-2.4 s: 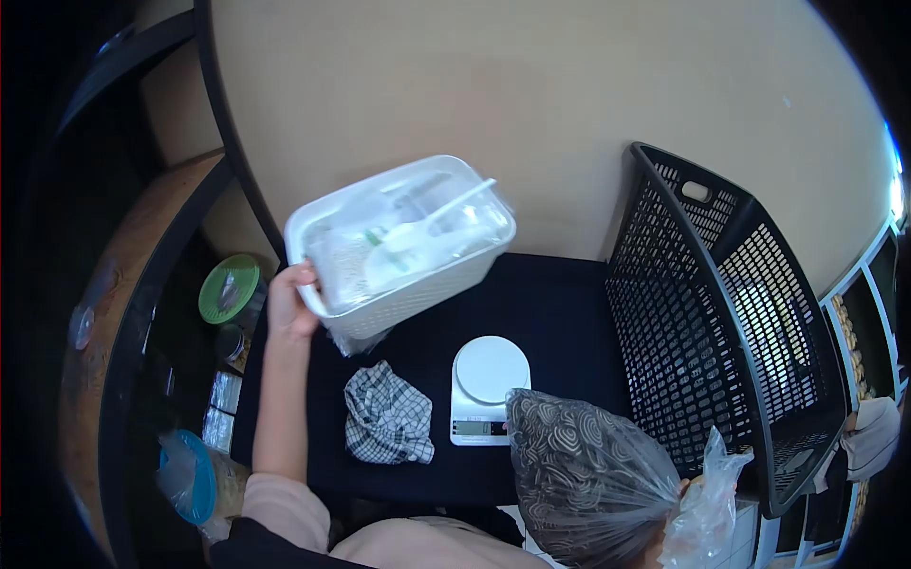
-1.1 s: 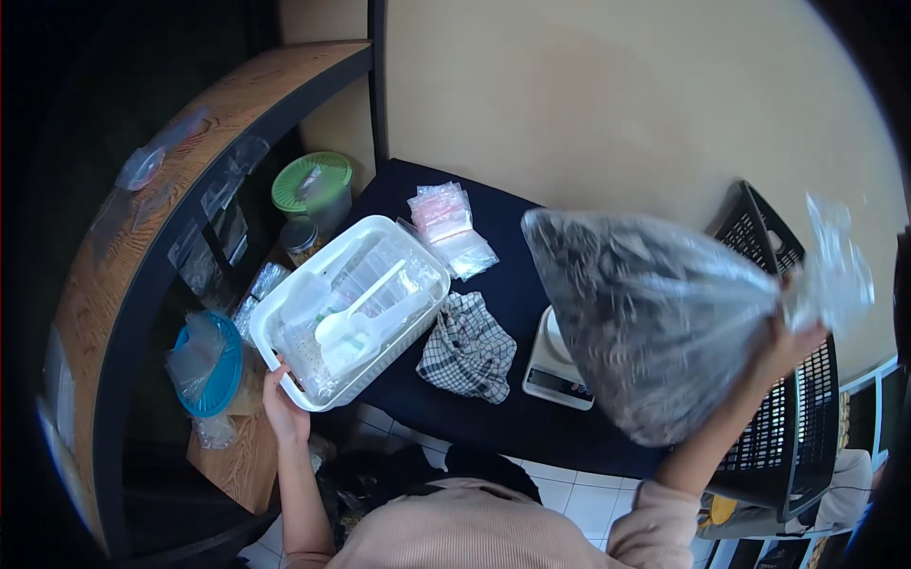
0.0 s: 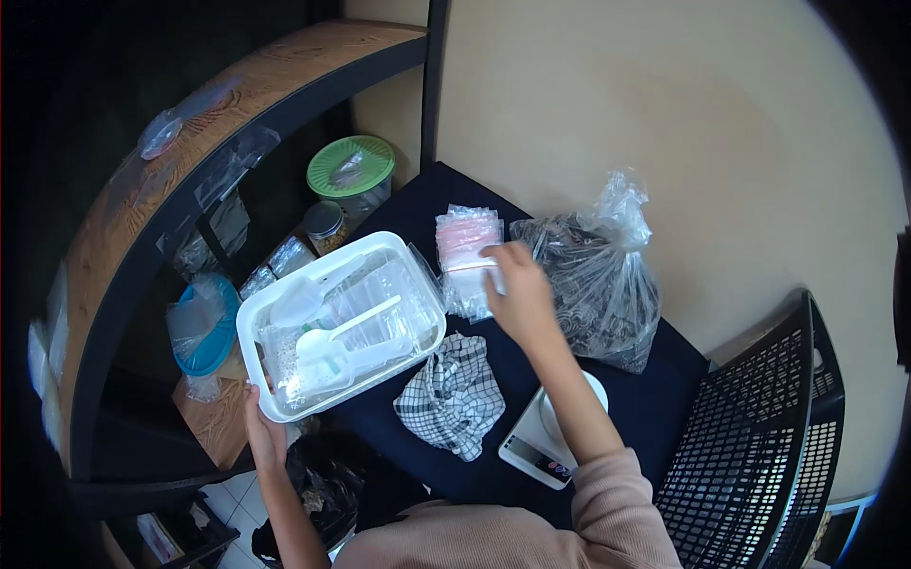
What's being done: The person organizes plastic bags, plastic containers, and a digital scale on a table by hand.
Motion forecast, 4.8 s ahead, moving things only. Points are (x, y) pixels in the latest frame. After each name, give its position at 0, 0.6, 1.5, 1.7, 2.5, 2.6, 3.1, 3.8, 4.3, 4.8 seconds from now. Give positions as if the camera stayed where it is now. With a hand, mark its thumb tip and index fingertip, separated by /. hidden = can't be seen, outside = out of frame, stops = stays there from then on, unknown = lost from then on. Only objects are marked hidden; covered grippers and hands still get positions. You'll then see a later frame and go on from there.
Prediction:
large clear bag of dark swirled snacks: (598, 284) (598, 284) (598, 284) (598, 284) (598, 284) (598, 284) (598, 284) (598, 284) (586, 283) (534, 266)
bundle of small pink-striped zip bags: (468, 259) (470, 275) (493, 455) (501, 446) (514, 426) (512, 423) (555, 441) (651, 407) (662, 398) (662, 398)
red rubber band: (468, 267) (480, 340) (500, 466) (510, 484) (649, 401) (637, 397) (643, 424) hidden hidden hidden
left hand: (250, 387)/(262, 373) (268, 464)/(224, 446) (494, 469)/(497, 438) (500, 459)/(497, 429) (514, 434)/(511, 399) (514, 431)/(512, 396) (557, 459)/(554, 404) (525, 446)/(535, 398) (266, 417)/(242, 395) (253, 359)/(212, 330)
right hand: (494, 275)/(501, 248) (455, 294)/(524, 240) (514, 481)/(519, 474) (527, 491)/(531, 487) (654, 402)/(656, 403) (638, 399)/(643, 398) (571, 452)/(581, 421) (661, 408)/(695, 404) (606, 240)/(634, 233) (585, 222)/(589, 201)

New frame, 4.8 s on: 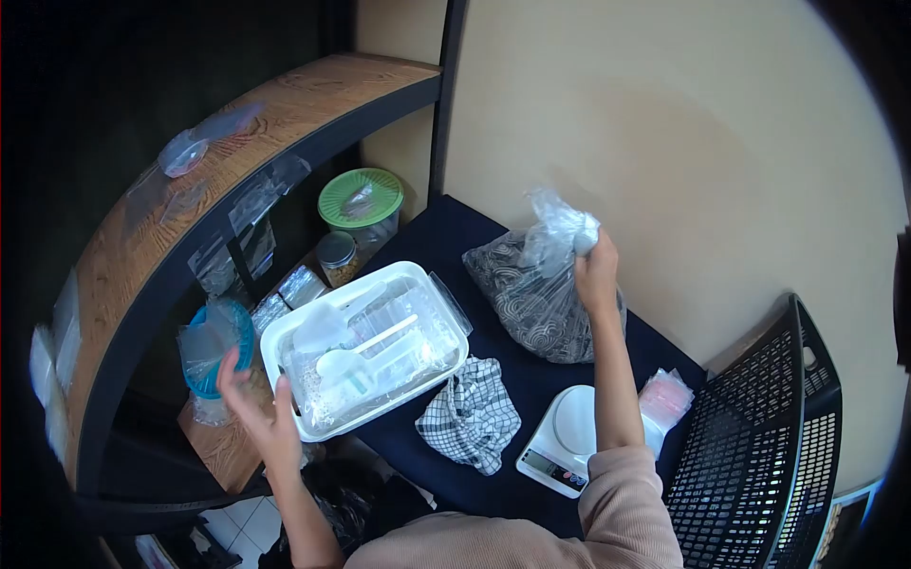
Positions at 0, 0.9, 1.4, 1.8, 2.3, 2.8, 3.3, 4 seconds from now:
large clear bag of dark swirled snacks: (541, 292) (563, 311) (565, 310) (564, 309) (564, 308) (569, 308) (571, 305) (564, 294)
left hand: (289, 378)/(247, 349) (574, 268)/(578, 249) (589, 259)/(592, 245) (589, 246)/(593, 230) (590, 264)/(607, 231) (588, 246)/(600, 230) (595, 243)/(603, 230) (616, 161)/(638, 165)
right hand: (588, 249)/(591, 230) (589, 263)/(579, 256) (600, 260)/(589, 252) (602, 257)/(597, 256) (616, 249)/(599, 241) (601, 262)/(606, 260) (610, 259)/(612, 260) (576, 247)/(597, 222)

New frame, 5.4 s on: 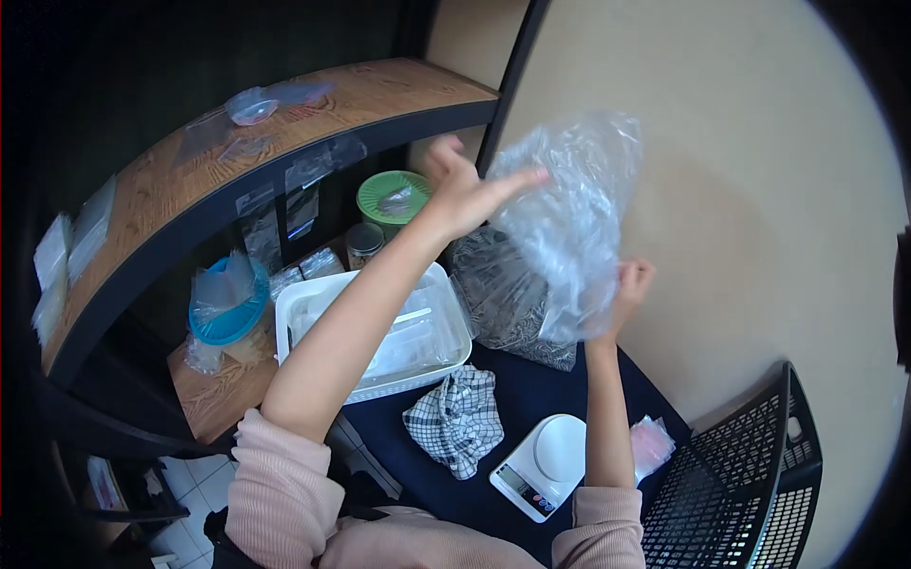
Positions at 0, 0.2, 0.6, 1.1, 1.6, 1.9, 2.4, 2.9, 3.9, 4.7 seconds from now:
large clear bag of dark swirled snacks: (530, 277) (536, 283) (541, 275) (529, 269) (540, 253) (528, 275) (534, 268) (532, 267) stops
left hand: (539, 178)/(478, 149) (563, 243)/(575, 214) (531, 196)/(554, 184) (495, 148)/(515, 149) (519, 207)/(515, 221) (477, 227)/(483, 217) (515, 205)/(517, 169) (493, 230)/(538, 205) (280, 373)/(259, 335) (289, 358)/(299, 350)
right hand: (585, 268)/(609, 264) (611, 278)/(609, 241) (645, 269)/(633, 254) (581, 313)/(540, 296) (596, 260)/(578, 269) (597, 308)/(604, 297) (612, 301)/(627, 294) (554, 349)/(567, 270) (452, 358)/(473, 324) (399, 302)/(377, 287)

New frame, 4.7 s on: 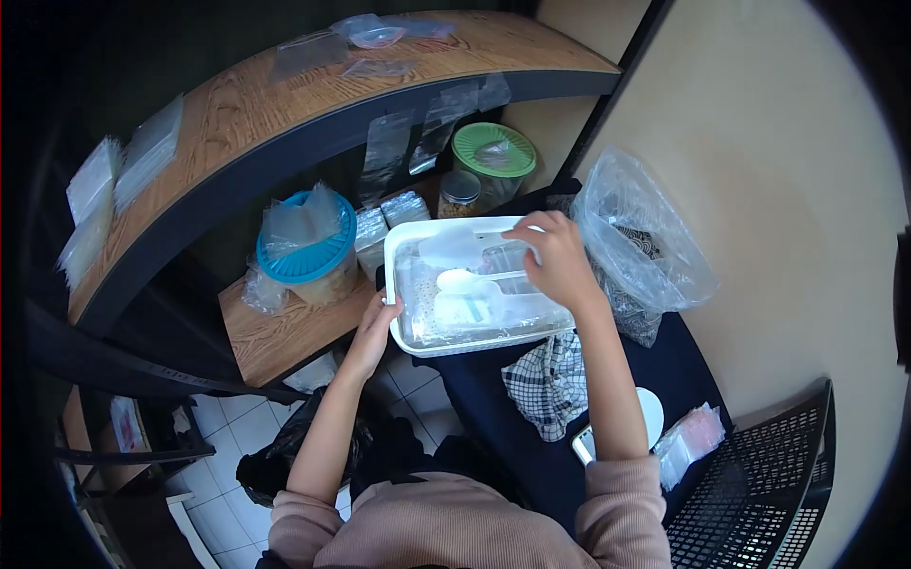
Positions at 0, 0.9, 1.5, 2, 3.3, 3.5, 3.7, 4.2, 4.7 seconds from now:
white perforated plastic basket: (480, 286) (485, 285) (489, 283) (575, 203) hidden hidden hidden hidden hidden
translucent plastic scoop: (463, 248) (581, 234) (632, 286) (796, 308) hidden hidden hidden hidden (805, 232)
left hand: (396, 303)/(403, 295) (416, 350)/(399, 298) (449, 356)/(400, 287) (509, 300)/(435, 154) unknown
right hand: (533, 257)/(513, 238) (600, 276)/(598, 271) (598, 306)/(588, 294) (694, 338)/(726, 277) unknown

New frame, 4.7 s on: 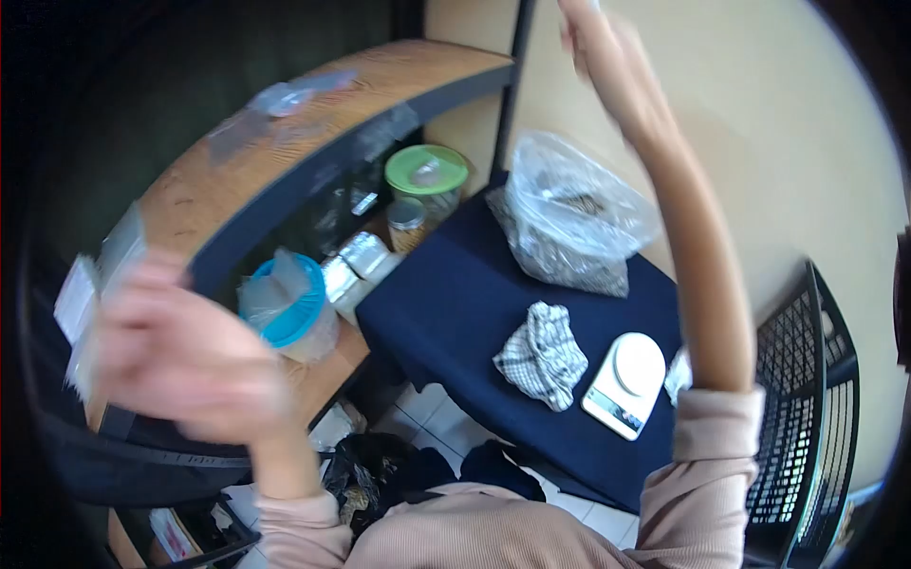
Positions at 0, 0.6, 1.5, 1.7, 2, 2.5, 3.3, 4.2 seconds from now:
large clear bag of dark swirled snacks: (572, 218) (572, 218) (576, 223) (577, 212) (582, 203) (581, 201) (577, 214) (577, 214)
translucent plastic scoop: (676, 121) (699, 391) (681, 424) stops
black and white checkered cloth: (541, 356) (543, 327) (667, 307) (670, 280) (593, 305) (628, 309) (502, 322) (429, 437)
left hand: (168, 317)/(131, 264) (543, 346)/(531, 337) (557, 289)/(577, 268) (563, 261)/(581, 245) (581, 240)/(591, 223) (584, 231)/(597, 216) (548, 248)/(555, 223) (393, 440)/(408, 430)
right hand: outside/(573, 39) (694, 414)/(691, 417) (658, 321)/(683, 307) (663, 296)/(677, 280) (566, 301)/(572, 293) (599, 297)/(612, 292) (478, 345)/(478, 321) (423, 465)/(417, 433)

